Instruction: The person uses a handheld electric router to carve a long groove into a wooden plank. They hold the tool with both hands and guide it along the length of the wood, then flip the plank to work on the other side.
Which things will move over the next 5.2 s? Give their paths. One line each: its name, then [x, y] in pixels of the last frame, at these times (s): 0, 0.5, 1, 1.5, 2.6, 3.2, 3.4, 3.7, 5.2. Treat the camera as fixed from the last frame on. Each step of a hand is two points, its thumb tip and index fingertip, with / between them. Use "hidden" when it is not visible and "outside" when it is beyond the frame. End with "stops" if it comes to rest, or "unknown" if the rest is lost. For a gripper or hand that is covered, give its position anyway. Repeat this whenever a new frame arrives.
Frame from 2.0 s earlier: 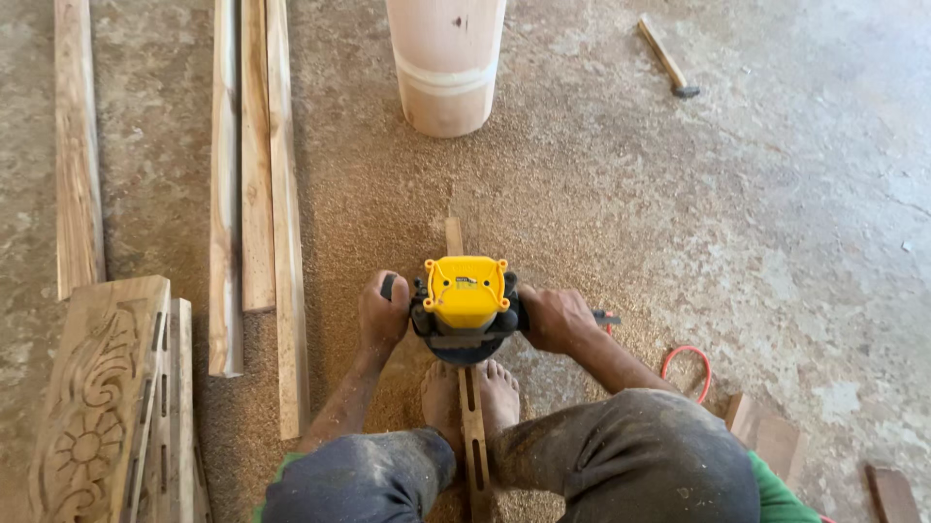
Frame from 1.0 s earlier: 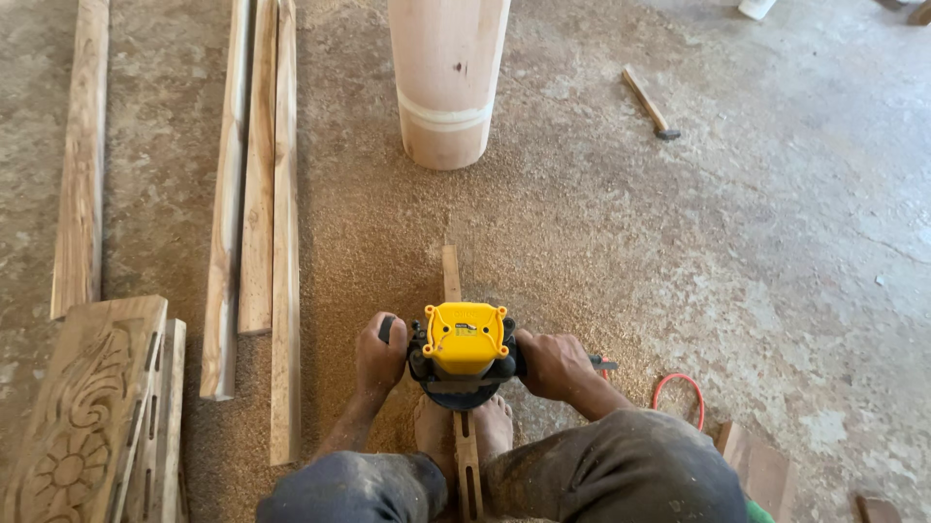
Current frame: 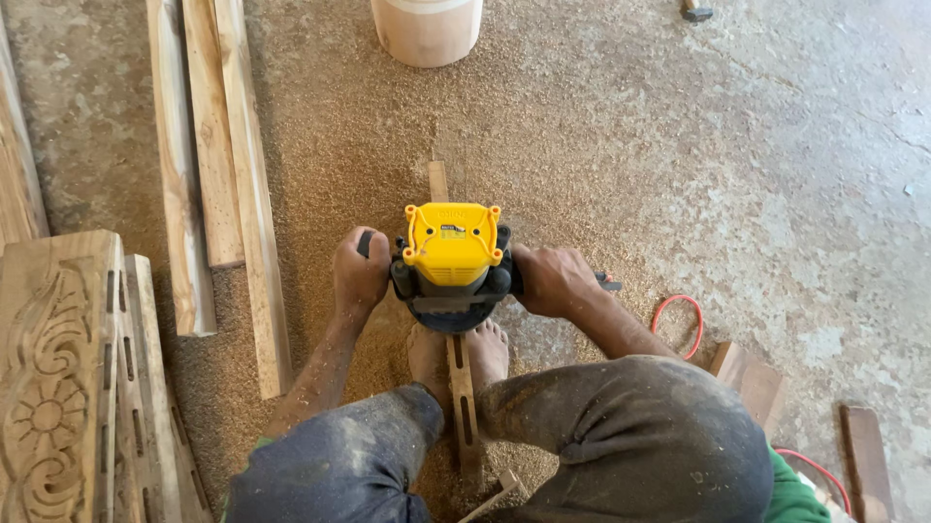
yellow and black electric router: [452, 264] [465, 290] [466, 264] [461, 170] [459, 188] [457, 188] [455, 189] [457, 191] [455, 204]
left hand: [377, 235]/[381, 243] [384, 258]/[387, 262] [383, 233]/[386, 243] [378, 157]/[378, 170] [376, 174]/[381, 185] [374, 168]/[378, 188] [374, 169]/[378, 187] [374, 170]/[377, 185] [375, 183]/[379, 193]
right hand: [508, 276]/[518, 268] [521, 289]/[530, 283] [515, 265]/[523, 253] [513, 196]/[520, 179] [508, 213]/[511, 192] [499, 214]/[517, 193] [500, 214]/[516, 193] [504, 212]/[514, 191] [502, 213]/[515, 204]

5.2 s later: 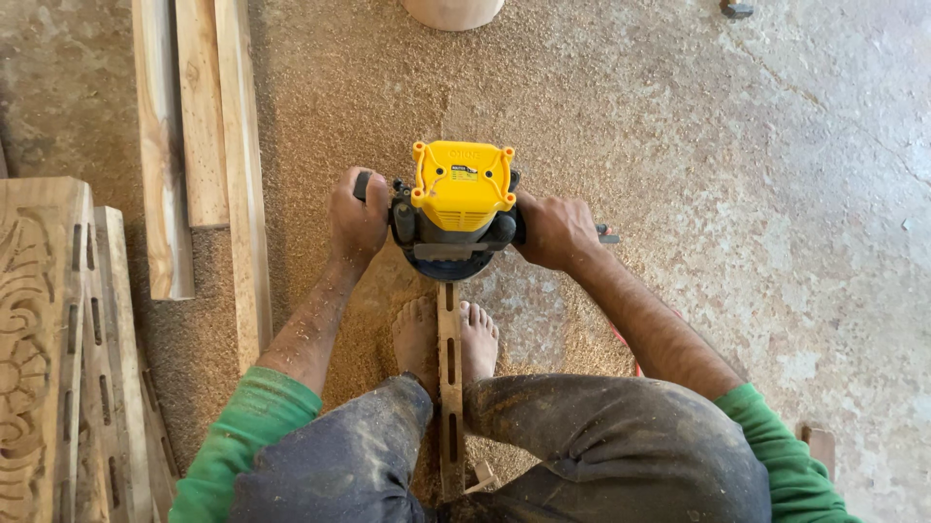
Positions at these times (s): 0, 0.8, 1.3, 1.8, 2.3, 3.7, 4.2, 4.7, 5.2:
yellow and black electric router: [457, 208] [455, 221] [456, 226] [458, 217] [459, 188] [462, 194] [462, 181] stops
left hand: [375, 177]/[378, 185] [380, 179]/[384, 187] [381, 186]/[381, 187] [377, 182]/[381, 197] [379, 159]/[377, 176] [382, 162]/[384, 178] [382, 149]/[383, 167] stops

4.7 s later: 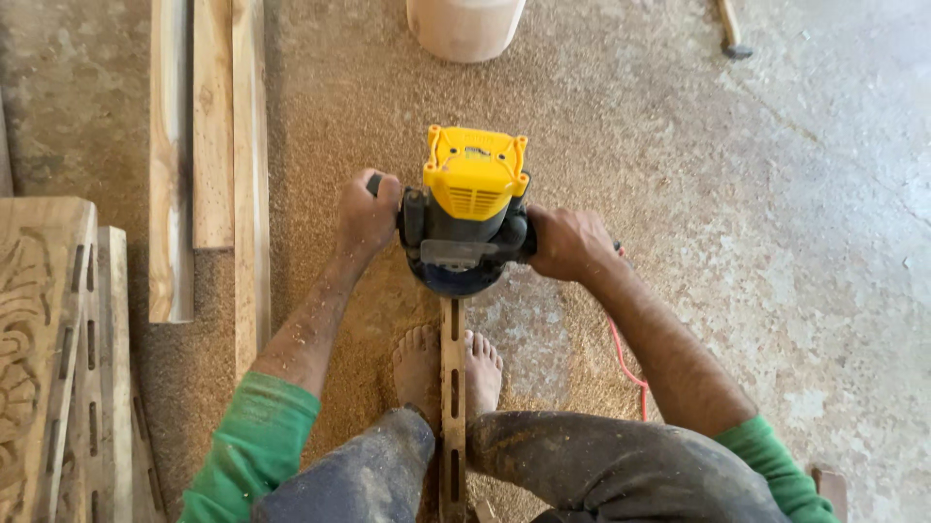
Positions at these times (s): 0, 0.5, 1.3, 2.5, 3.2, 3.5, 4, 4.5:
yellow and black electric router: [468, 209] [466, 208] [468, 204] [467, 244] [464, 204] [464, 234] [464, 201] [462, 224]
left hand: [390, 177]/[390, 189] [390, 179]/[390, 195] [391, 174]/[390, 188] [388, 203]/[388, 211] [389, 172]/[389, 191] [388, 192]/[391, 203] [390, 167]/[389, 184] [387, 186]/[389, 198]

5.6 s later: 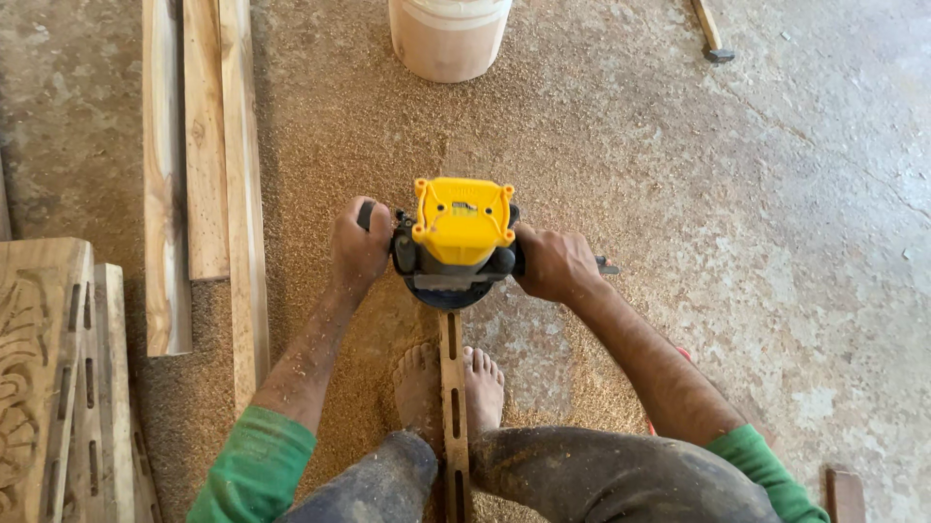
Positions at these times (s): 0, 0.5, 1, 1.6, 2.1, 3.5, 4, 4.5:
yellow and black electric router: [458, 241] [453, 214] [454, 236] [457, 239] [455, 233] [457, 235] [458, 203] [456, 200]
left hand: [379, 206]/[381, 216] [377, 188]/[377, 203] [378, 204]/[379, 217] [380, 202]/[380, 216] [377, 198]/[380, 210] [380, 199]/[382, 210] [380, 176]/[379, 193] [381, 174]/[380, 188]
right hand: [508, 248]/[522, 247] [504, 245]/[525, 241] [510, 249]/[517, 243] [509, 251]/[520, 247] [507, 250]/[519, 243] [507, 242]/[522, 240] [506, 239]/[527, 227] [493, 240]/[520, 228]

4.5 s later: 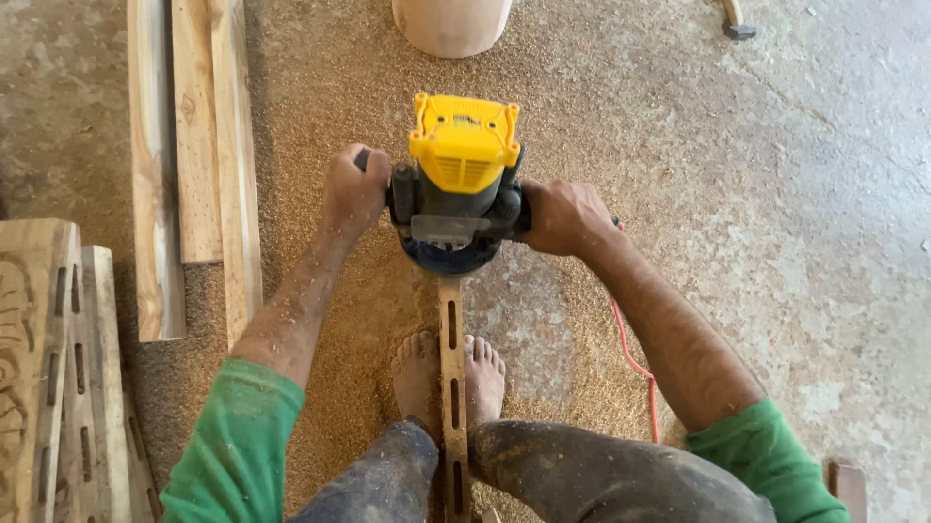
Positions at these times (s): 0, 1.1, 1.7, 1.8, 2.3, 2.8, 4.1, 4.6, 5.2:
yellow and black electric router: [458, 183] [458, 184] [460, 194] [461, 180] [462, 210] [464, 226] [465, 216] [466, 243] [525, 152]
left hand: [380, 154]/[379, 169] [382, 147]/[381, 163] [384, 157]/[383, 173] [384, 145]/[382, 160] [384, 163]/[384, 175] [384, 182]/[383, 190] [384, 174]/[390, 186] [381, 205]/[382, 210] [378, 194]/[367, 172]
right hand: [497, 226]/[526, 214] [502, 218]/[525, 209] [509, 226]/[522, 219] [500, 227]/[526, 212] [503, 218]/[520, 216] [511, 247]/[519, 228] [506, 229]/[516, 216] [514, 252]/[533, 243] [526, 241]/[534, 226]

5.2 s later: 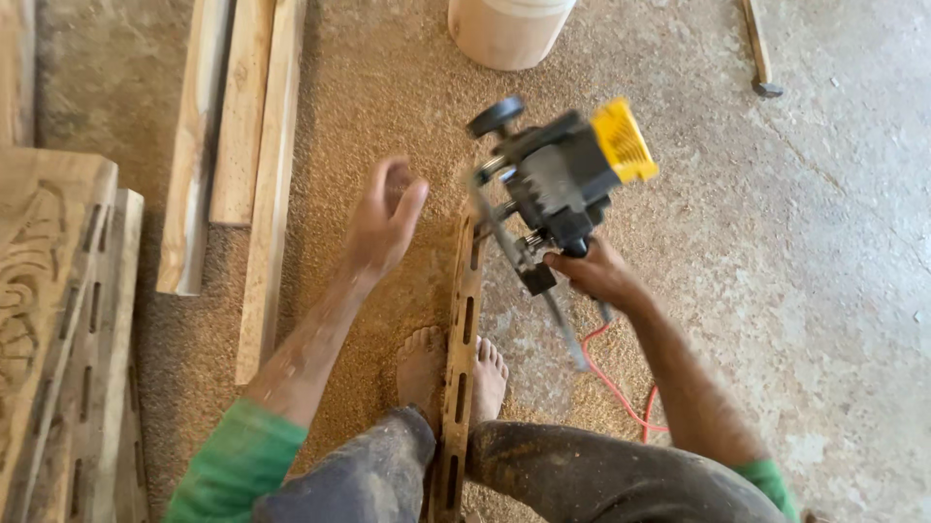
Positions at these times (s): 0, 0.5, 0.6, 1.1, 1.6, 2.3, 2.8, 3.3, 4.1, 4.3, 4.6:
yellow and black electric router: [560, 174] [664, 278] [681, 283] [693, 280] stops
wooden plank with slotted edge: [461, 357] [461, 357] [461, 357] [459, 362] [482, 198] [477, 185] [481, 184] [431, 199] [395, 193] [391, 216] [385, 218]
left hand: [420, 192]/[409, 169] [398, 309]/[386, 293] [421, 318]/[403, 298] [472, 375]/[451, 323] [498, 274]/[440, 219] [483, 299]/[459, 258] [487, 299]/[466, 262] [386, 260]/[387, 264] [386, 319]/[428, 331] [395, 366]/[418, 373] [434, 361]/[427, 345]
right hand: [549, 259]/[557, 246] [650, 323]/[614, 303] [658, 313]/[626, 296] [666, 305]/[637, 292] [677, 305]/[643, 291] stops

